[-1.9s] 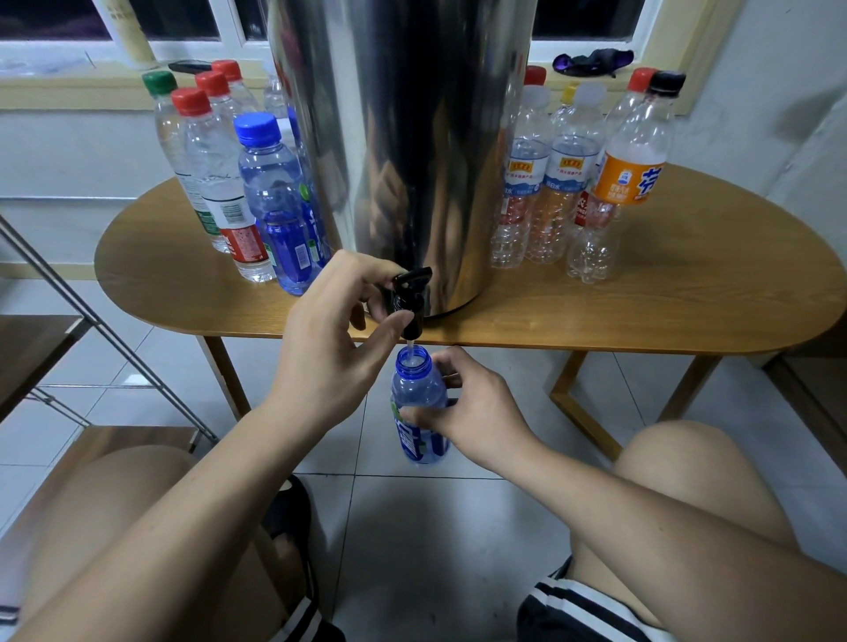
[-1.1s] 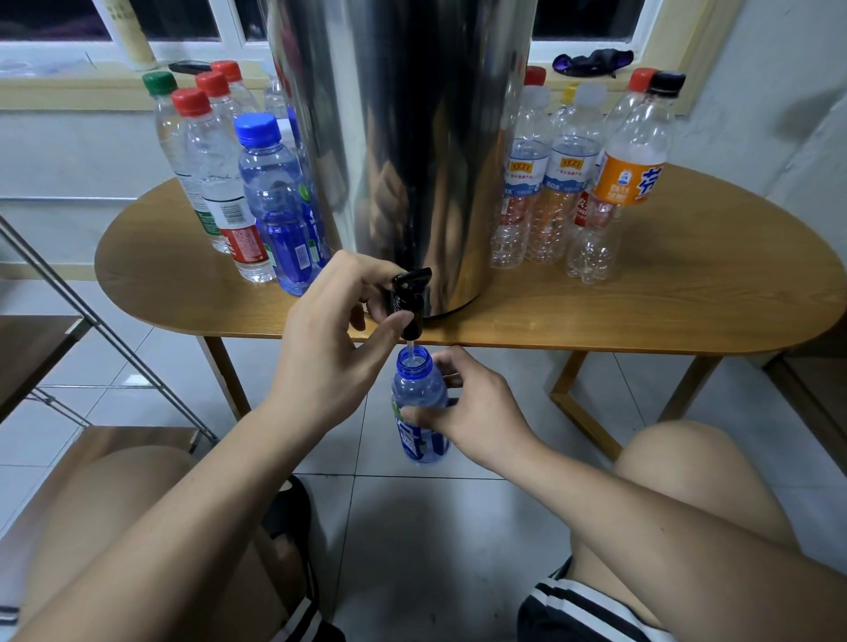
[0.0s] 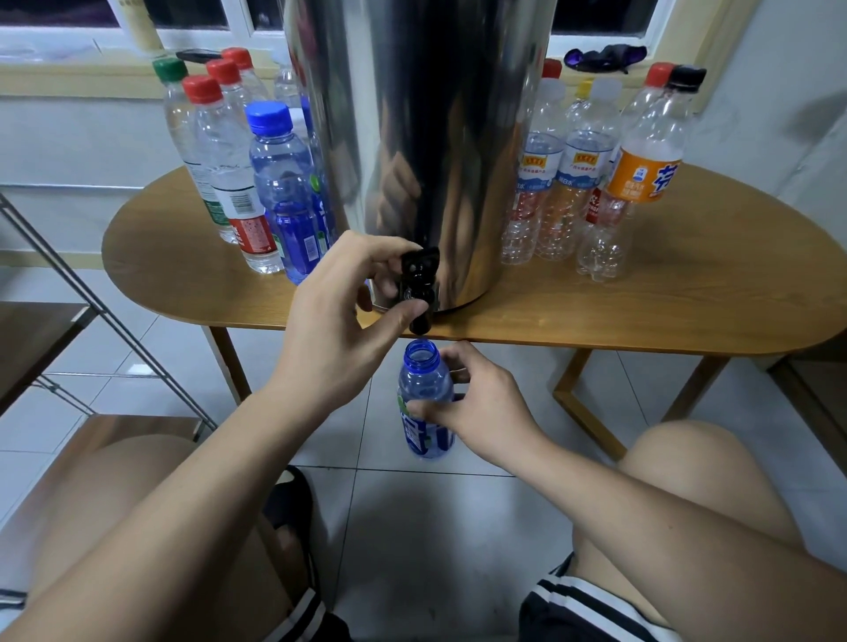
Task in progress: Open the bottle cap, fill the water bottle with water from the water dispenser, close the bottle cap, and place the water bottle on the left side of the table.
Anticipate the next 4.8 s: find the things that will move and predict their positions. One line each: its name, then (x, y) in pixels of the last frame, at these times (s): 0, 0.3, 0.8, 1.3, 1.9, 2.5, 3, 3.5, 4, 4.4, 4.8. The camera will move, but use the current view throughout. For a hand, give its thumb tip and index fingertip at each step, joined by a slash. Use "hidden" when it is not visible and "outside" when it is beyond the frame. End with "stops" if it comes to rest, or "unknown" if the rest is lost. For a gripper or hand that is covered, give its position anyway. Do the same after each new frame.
blue plastic bottle: (426, 398) (426, 397) (425, 398) (428, 400) (428, 415) (425, 425) (425, 424) (426, 426) (429, 421) (430, 414) (436, 404)
blue bottle cap: hidden hidden hidden (335, 311) (386, 353) (408, 384) (405, 381) (405, 381) (415, 381) (429, 363) (441, 353)
left hand: (416, 305)/(411, 259) (414, 303)/(411, 268) (415, 305)/(408, 258) (360, 317)/(344, 283) (401, 366)/(391, 342) (413, 406)/(425, 382) (430, 402)/(405, 371) (430, 402)/(416, 371) (413, 393)/(441, 361) (391, 384)/(399, 351) (432, 447)/(418, 371)
right hand: (408, 403)/(431, 362) (408, 401)/(432, 357) (408, 403)/(431, 361) (412, 406)/(436, 366) (409, 421)/(433, 372) (405, 434)/(423, 386) (408, 437)/(422, 386) (410, 436)/(420, 384) (409, 430)/(424, 378) (418, 421)/(431, 362) (425, 414)/(439, 355)

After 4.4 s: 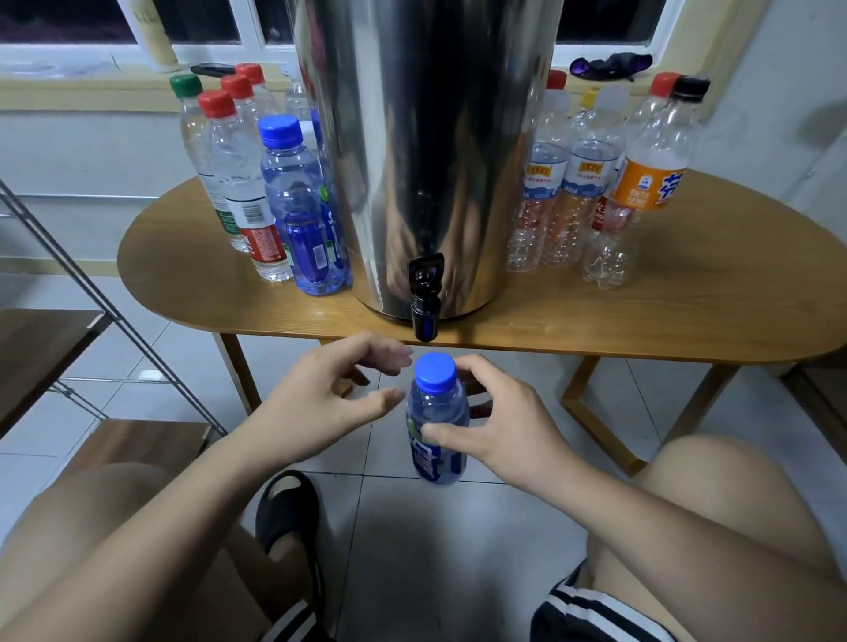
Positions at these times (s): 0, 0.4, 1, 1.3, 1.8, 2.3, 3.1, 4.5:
blue plastic bottle: (437, 421) (443, 411) (404, 399) (335, 313) (301, 244) (298, 222) (304, 219) (304, 219)
blue bottle cap: (435, 371) (448, 360) (417, 343) (311, 233) (276, 156) (274, 140) stops
clear bottle with orange label: (643, 187) (643, 187) (643, 187) (643, 187) (643, 187) (643, 187) (643, 187) (490, 340)
black bottle cap: (690, 87) (690, 87) (690, 87) (690, 87) (690, 87) (690, 87) (690, 87) (497, 242)
left hand: (398, 391)/(406, 358) (438, 453)/(425, 378) (404, 430)/(402, 363) (343, 339)/(320, 276) (319, 270)/(280, 217) (311, 245)/(269, 191) (370, 335)/(359, 319) (379, 338)/(373, 314)
right hand: (424, 428)/(438, 369) (431, 421)/(446, 362) (422, 412)/(435, 361) (431, 409)/(438, 375) (432, 415)/(434, 379) (441, 403)/(443, 377) (595, 267)/(632, 250) (471, 414)/(493, 378)

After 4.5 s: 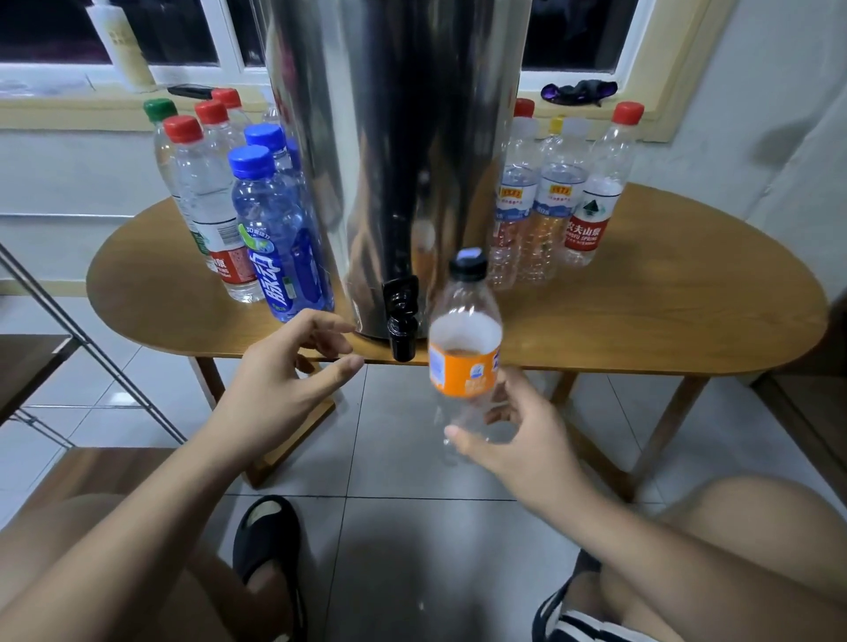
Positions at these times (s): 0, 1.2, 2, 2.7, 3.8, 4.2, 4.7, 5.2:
clear bottle with orange label: (466, 360) (427, 468) (431, 473) (437, 474) (428, 459) (424, 450) (423, 443) (422, 439)
black bottle cap: (468, 265) (404, 410) (397, 411) (388, 414) (381, 413) (382, 402) (327, 341) (321, 337)
left hand: (356, 359)/(350, 335) (397, 420)/(416, 396) (407, 425)/(401, 404) (384, 425)/(408, 411) (402, 403)/(370, 410) (379, 422)/(397, 390) (344, 357)/(327, 337) (339, 341)/(324, 323)
right hand: (449, 434)/(471, 396) (415, 474)/(425, 410) (412, 479)/(417, 421) (416, 477)/(417, 418) (402, 472)/(409, 412) (403, 464)/(414, 404) (404, 455)/(419, 398) (404, 445)/(425, 394)

